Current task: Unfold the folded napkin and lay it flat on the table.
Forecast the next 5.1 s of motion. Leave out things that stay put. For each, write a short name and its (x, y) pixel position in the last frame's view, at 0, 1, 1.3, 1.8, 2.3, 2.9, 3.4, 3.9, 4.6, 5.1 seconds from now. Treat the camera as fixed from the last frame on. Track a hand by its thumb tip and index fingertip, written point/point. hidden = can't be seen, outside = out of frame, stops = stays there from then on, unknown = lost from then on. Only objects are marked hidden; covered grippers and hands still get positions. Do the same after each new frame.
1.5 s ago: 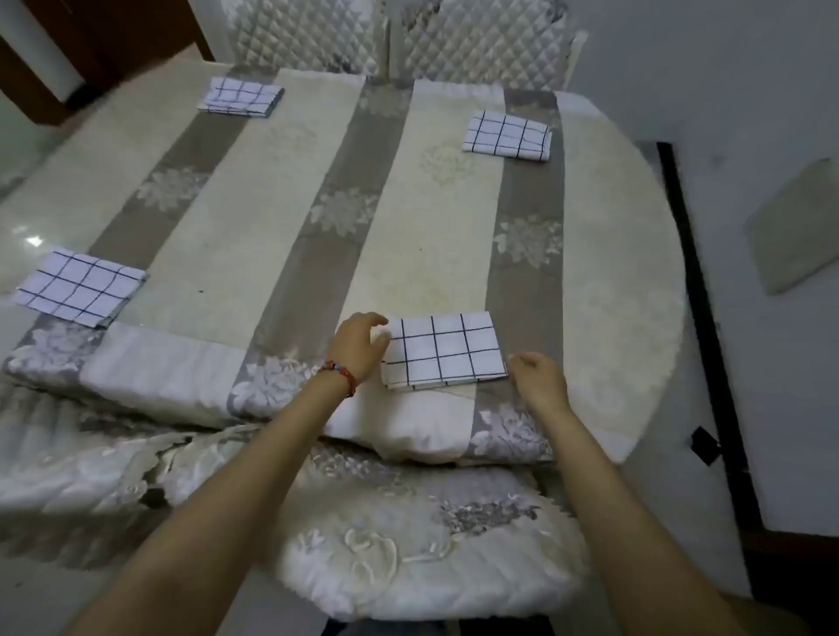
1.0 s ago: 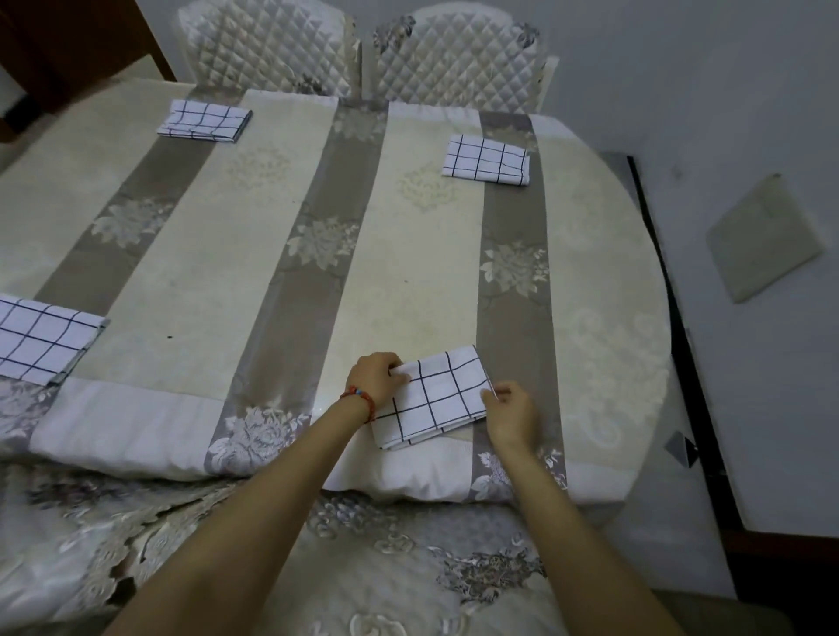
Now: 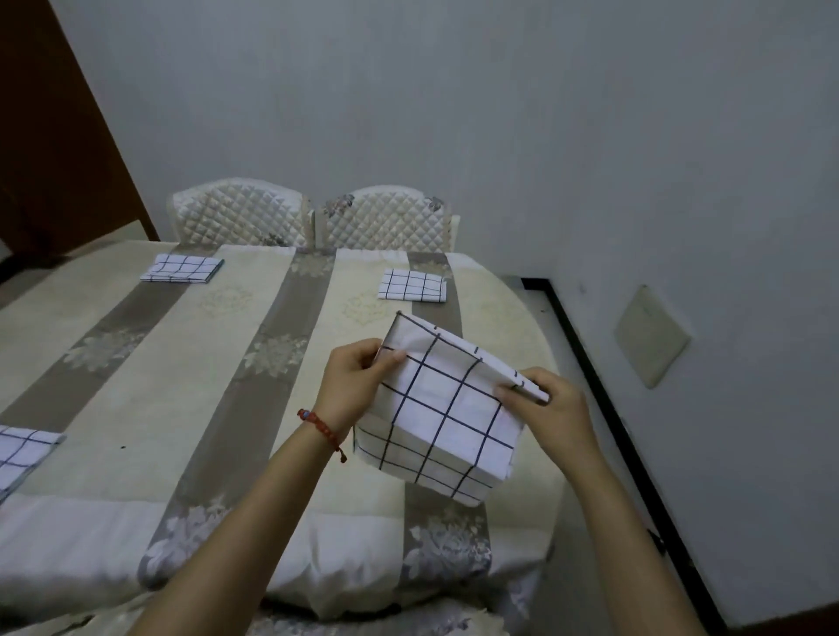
white grid-patterned napkin: (443, 407) (511, 430) (479, 403) (476, 416) (495, 472) (438, 407) (390, 316) (392, 365) (390, 412) (389, 414)
left hand: (403, 350)/(385, 374) (495, 354)/(487, 341) (432, 287)/(436, 301) (420, 302)/(391, 281) (482, 343)/(491, 361) (342, 326)/(346, 336) (250, 232)/(253, 239) (253, 391)/(255, 391) (259, 435)/(271, 434) (296, 414)/(272, 415)
right hand: (493, 388)/(500, 393) (476, 336)/(474, 337) (536, 356)/(564, 378) (523, 338)/(557, 359) (471, 367)/(491, 377) (499, 327)/(508, 344) (521, 230)/(521, 250) (522, 402)/(515, 392) (518, 449)/(508, 443) (483, 429)/(502, 426)

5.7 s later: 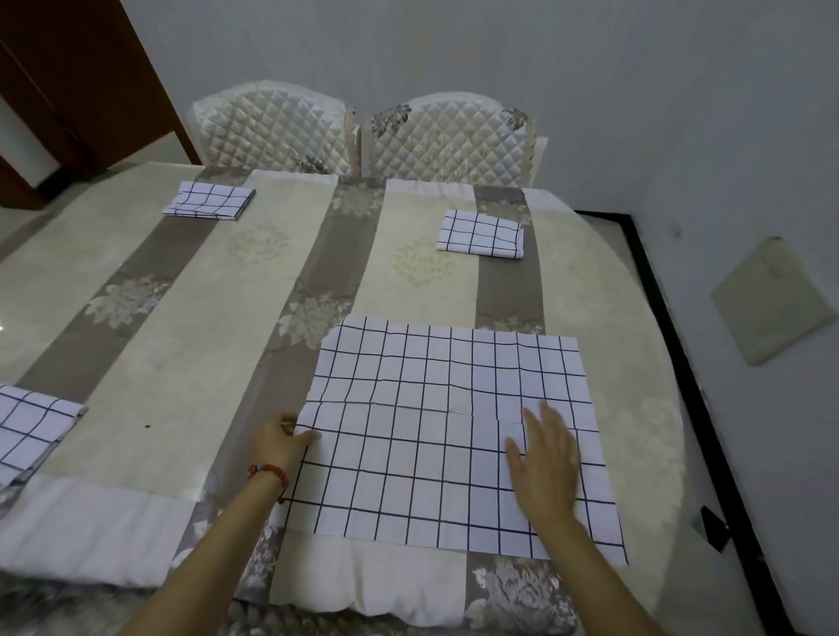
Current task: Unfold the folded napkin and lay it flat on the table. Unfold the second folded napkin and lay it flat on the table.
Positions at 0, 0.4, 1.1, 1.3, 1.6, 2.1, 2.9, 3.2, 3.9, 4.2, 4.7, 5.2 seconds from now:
left hand: (319, 430)/(299, 419) (319, 369)/(321, 380) (383, 350)/(373, 331) (451, 445)/(458, 415) (448, 432)/(436, 418) (448, 432)/(436, 414) (389, 346)/(373, 321) (452, 453)/(442, 409) (317, 481)/(303, 447) (179, 483)/(184, 464) outside outside
right hand: (509, 432)/(526, 411) (462, 433)/(471, 416) (463, 434)/(471, 410) (459, 429)/(469, 405) (442, 396)/(437, 371) (472, 432)/(476, 406) (504, 433)/(514, 415) (502, 434)/(514, 414) (450, 463)/(457, 431) (289, 503)/(291, 468) (104, 485)/(147, 453) (117, 482)/(145, 454)

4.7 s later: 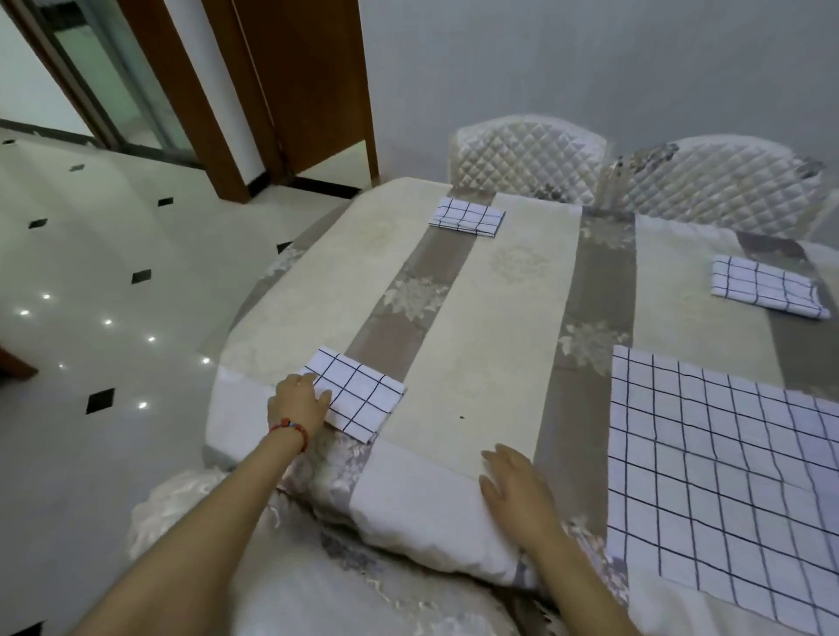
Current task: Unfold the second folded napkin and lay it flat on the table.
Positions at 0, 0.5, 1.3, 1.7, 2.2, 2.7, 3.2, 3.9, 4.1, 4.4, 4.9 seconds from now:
white grid-patterned napkin: (351, 393) (358, 401) (420, 431) (419, 420) (497, 447) (489, 418) (519, 452) (505, 463) (516, 477) (495, 428) (494, 432)
left hand: (327, 389)/(313, 375) (314, 386)/(304, 374) (418, 391)/(421, 387) (391, 331)/(388, 353) (501, 420)/(488, 396) (456, 347)/(447, 334) (516, 387)/(520, 410) (494, 393)/(488, 340) (537, 400)/(493, 408) (479, 319)/(444, 343) (453, 317)/(448, 329)
right hand: (483, 468)/(482, 444) (472, 466)/(476, 444) (451, 411)/(449, 401) (495, 429)/(504, 451) (504, 404)/(518, 428) (564, 403)/(609, 438) (496, 424)/(541, 434) (537, 387)/(551, 423) (527, 395)/(544, 421) (600, 429)/(607, 449) (613, 405)/(623, 427)

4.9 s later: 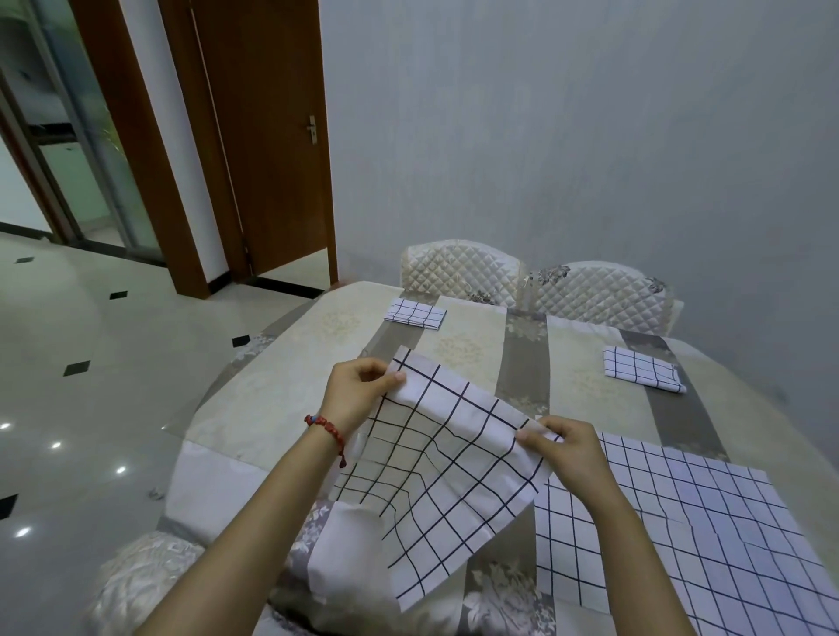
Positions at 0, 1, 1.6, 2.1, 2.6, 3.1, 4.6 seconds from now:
white grid-patterned napkin: (437, 469) (424, 479) (421, 451) (365, 387) (340, 399) (353, 416) (365, 450)
left hand: (404, 372)/(401, 380) (400, 366)/(396, 367) (430, 339)/(418, 358) (318, 287)/(320, 304) (276, 301)/(275, 308) (303, 316)/(296, 329) (297, 381)/(286, 386)
right hand: (514, 431)/(519, 443) (477, 387)/(473, 387) (471, 402)/(489, 412) (451, 375)/(452, 371) (397, 371)/(407, 376) (433, 355)/(444, 362) (475, 441)/(477, 454)

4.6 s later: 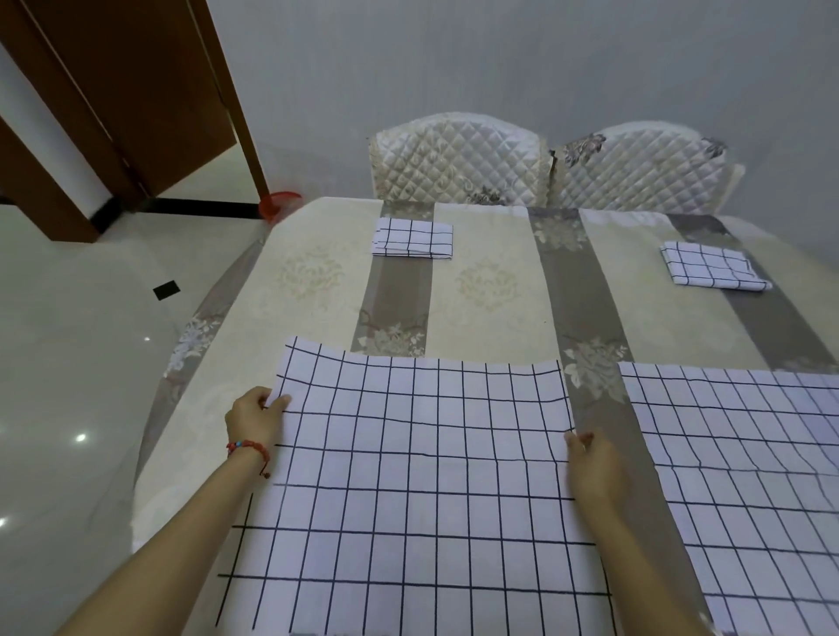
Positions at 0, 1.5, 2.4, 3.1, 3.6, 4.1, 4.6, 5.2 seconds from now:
left hand: (286, 394)/(274, 412) (281, 411)/(265, 410) (425, 453)/(413, 427) (440, 471)/(421, 440) (438, 472)/(421, 433) (458, 434)/(466, 401) (404, 504)/(395, 463) (146, 564)/(140, 529)
right hand: (572, 432)/(573, 445) (583, 450)/(590, 461) (480, 451)/(495, 418) (443, 436)/(439, 401) (462, 482)/(467, 447) (457, 487)/(463, 447) (457, 488)/(463, 448) (394, 496)/(406, 461)

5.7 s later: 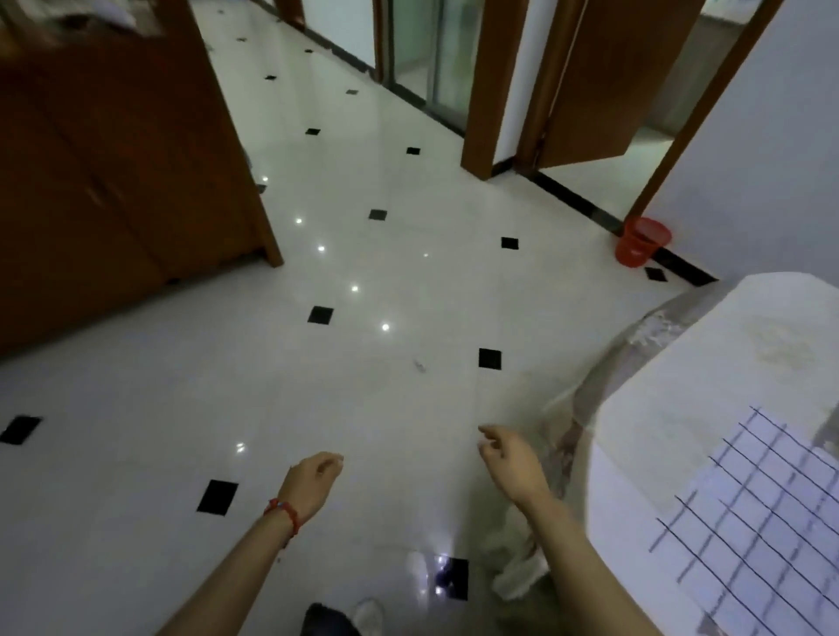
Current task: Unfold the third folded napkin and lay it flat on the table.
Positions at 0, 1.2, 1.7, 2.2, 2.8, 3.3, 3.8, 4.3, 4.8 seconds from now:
left hand: (338, 465)/(344, 465) (371, 274)/(371, 282) (521, 199)/(518, 208) (592, 200)/(590, 205) (713, 193)/(709, 195) (797, 234)/(797, 233) outside outside outside
right hand: (482, 442)/(479, 427) (509, 297)/(508, 303) (575, 302)/(569, 310) (671, 252)/(668, 261) (699, 254)/(698, 258) (787, 241)/(793, 239) outside outside outside

